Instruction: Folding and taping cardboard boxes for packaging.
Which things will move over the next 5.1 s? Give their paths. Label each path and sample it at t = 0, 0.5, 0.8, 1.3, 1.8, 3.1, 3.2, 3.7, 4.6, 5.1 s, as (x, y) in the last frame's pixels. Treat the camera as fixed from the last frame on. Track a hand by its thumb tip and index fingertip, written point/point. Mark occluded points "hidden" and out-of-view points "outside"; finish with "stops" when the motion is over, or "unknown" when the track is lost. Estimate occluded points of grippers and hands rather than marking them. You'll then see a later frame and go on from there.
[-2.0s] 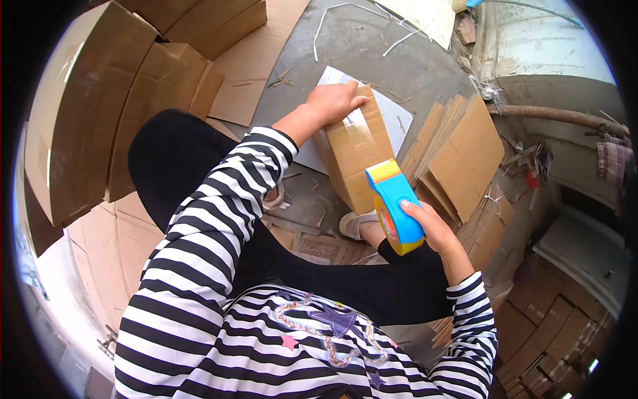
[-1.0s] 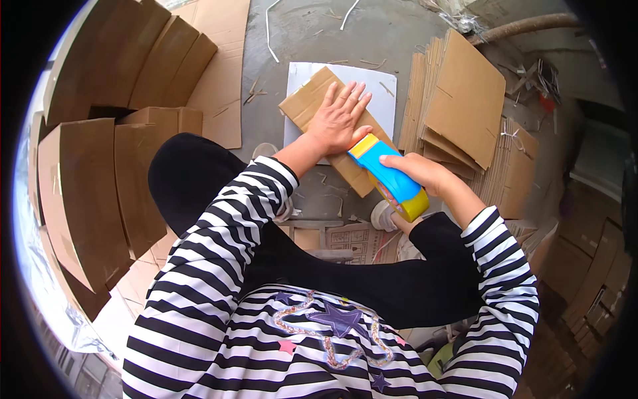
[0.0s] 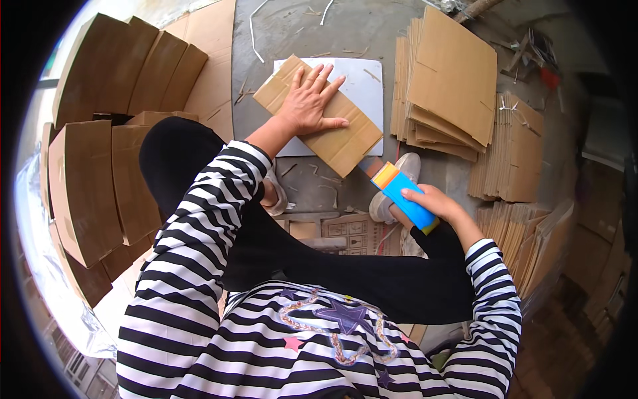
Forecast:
blue and orange tape dispenser: (405, 198) (393, 183) (422, 147) (466, 94) stops
taped cardboard box: (319, 116) (319, 116) (317, 114) (321, 118) (324, 117) (339, 104) (330, 102) (336, 107) (338, 109) (342, 112)
right hand: (402, 193)/(404, 198) (378, 161)/(382, 178) (414, 137)/(430, 150) (402, 72)/(419, 58) (392, 130)/(398, 123) (404, 95)/(387, 97) (401, 94)/(393, 102) (391, 103)/(391, 111) (410, 99)/(397, 95) (404, 90)/(391, 91)

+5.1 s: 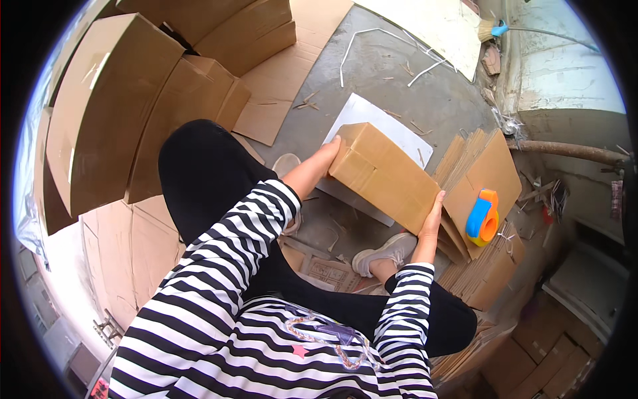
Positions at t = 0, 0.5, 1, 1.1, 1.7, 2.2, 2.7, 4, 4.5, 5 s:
taped cardboard box: (384, 178) (430, 167) (398, 212) (269, 180) hidden (63, 191) (138, 282) (123, 217) stops
pair of taped cardboard boxes: (125, 110) (125, 110) (125, 110) (125, 110) (125, 110) (125, 110) (125, 110) (125, 110) (121, 138) (132, 272)
left hand: (337, 137)/(337, 144) (410, 165)/(397, 102) (289, 291)/(213, 78) (199, 306)/(164, 61) unknown
right hand: (445, 193)/(431, 183) (458, 188)/(444, 171) (536, 198)/(525, 160) (557, 200)/(547, 157) unknown

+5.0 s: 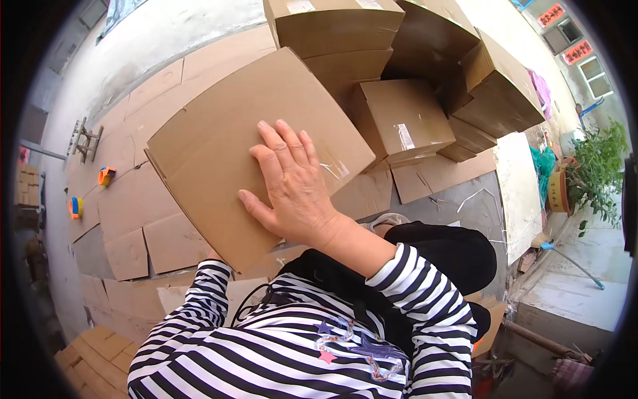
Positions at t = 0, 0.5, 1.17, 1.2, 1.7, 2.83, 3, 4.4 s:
pair of taped cardboard boxes: (257, 160) (222, 103) (224, 115) stops
pair of taped cardboard boxes: (401, 122) (401, 122) (401, 122) (401, 122) (384, 125) (422, 158) (421, 155) (184, 59)
left hand: (217, 219)/(233, 213) (153, 138)/(157, 130) (293, 122)/(296, 119) (307, 134)/(310, 136) (335, 165)/(343, 168) (350, 181)/(370, 188) (324, 163)/(355, 169) (125, 139)/(143, 112)
right hand: (248, 192)/(259, 146) (213, 135)/(216, 104) (430, 146)/(433, 138) (429, 145)/(432, 137) (409, 130)/(415, 119) (489, 222)/(500, 176) (510, 246)/(530, 173) (188, 26)/outside

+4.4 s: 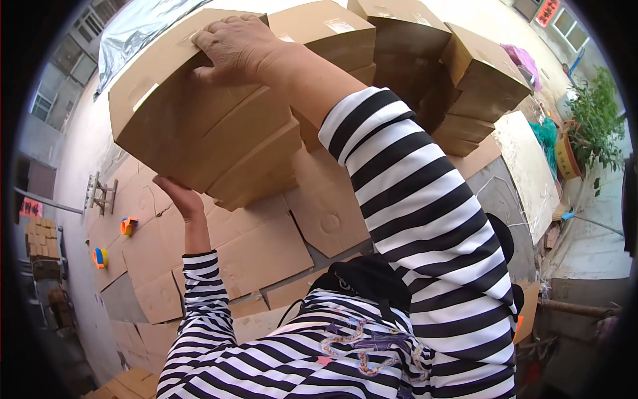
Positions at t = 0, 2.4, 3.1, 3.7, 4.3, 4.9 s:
blue and orange tape dispenser: (518, 323) (518, 323) (518, 323) (518, 323) (533, 328) (527, 352)
pair of taped cardboard boxes: (194, 105) (319, 141) stops

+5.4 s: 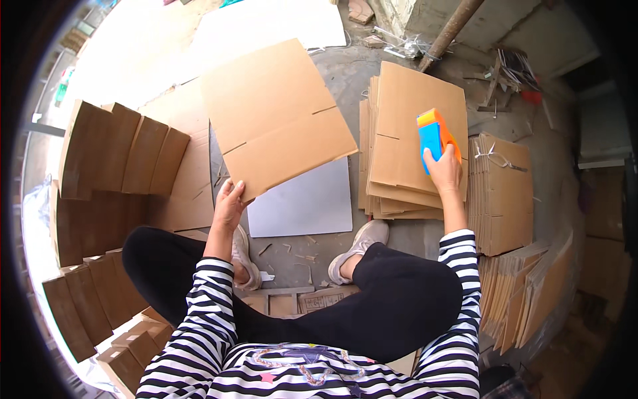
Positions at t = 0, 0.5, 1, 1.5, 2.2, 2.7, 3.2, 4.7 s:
blue and orange tape dispenser: (438, 143) (431, 183) stops
foldable brown cardboard box blank: (277, 117) (277, 160) (277, 160) (277, 160) (277, 160) (277, 160) (281, 160) (271, 196)
stack of flattened cardboard boxes: (412, 142) (412, 142) (403, 144) (406, 152) (398, 152) (405, 167) (415, 151) (415, 151)
left hand: (242, 181)/(243, 176) (244, 219)/(232, 210) (293, 219)/(279, 196) (291, 217)/(278, 197) (291, 217)/(280, 196) (292, 215)/(282, 193) (255, 203)/(239, 195) (259, 197)/(245, 186)
right hand: (426, 150)/(443, 152) (428, 109)/(443, 103) (395, 57)/(408, 68) (396, 73)/(402, 82) (387, 88)/(391, 99) (404, 94)/(410, 96) (329, 156)/(335, 161) (261, 216)/(273, 210)

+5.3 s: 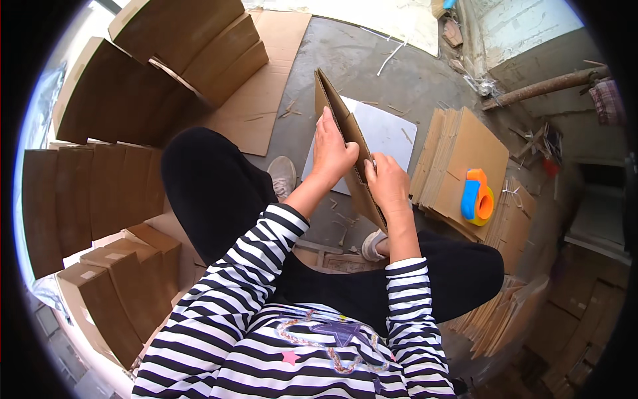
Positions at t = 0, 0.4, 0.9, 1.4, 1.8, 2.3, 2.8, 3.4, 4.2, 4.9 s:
foldable brown cardboard box blank: (349, 150) (359, 146) (357, 150) (370, 143) (375, 142) (377, 142) (376, 142) (378, 148) (365, 146) (370, 159)
left hand: (349, 142)/(326, 109) (334, 159)/(316, 121) (344, 99)/(339, 83) (321, 112)/(312, 112) (340, 129)/(328, 102) (351, 130)/(326, 99) (337, 130)/(323, 94) (362, 132)/(366, 88) (342, 152)/(311, 126) (376, 154)/(340, 123)
right hand: (370, 161)/(377, 162) (390, 137)/(396, 143) (383, 160)/(390, 159) (416, 148)/(424, 154) (399, 151)/(409, 149) (396, 154)/(406, 154) (381, 174)/(395, 175) (378, 161)/(400, 159) (403, 152)/(417, 141) (378, 187)/(400, 167)

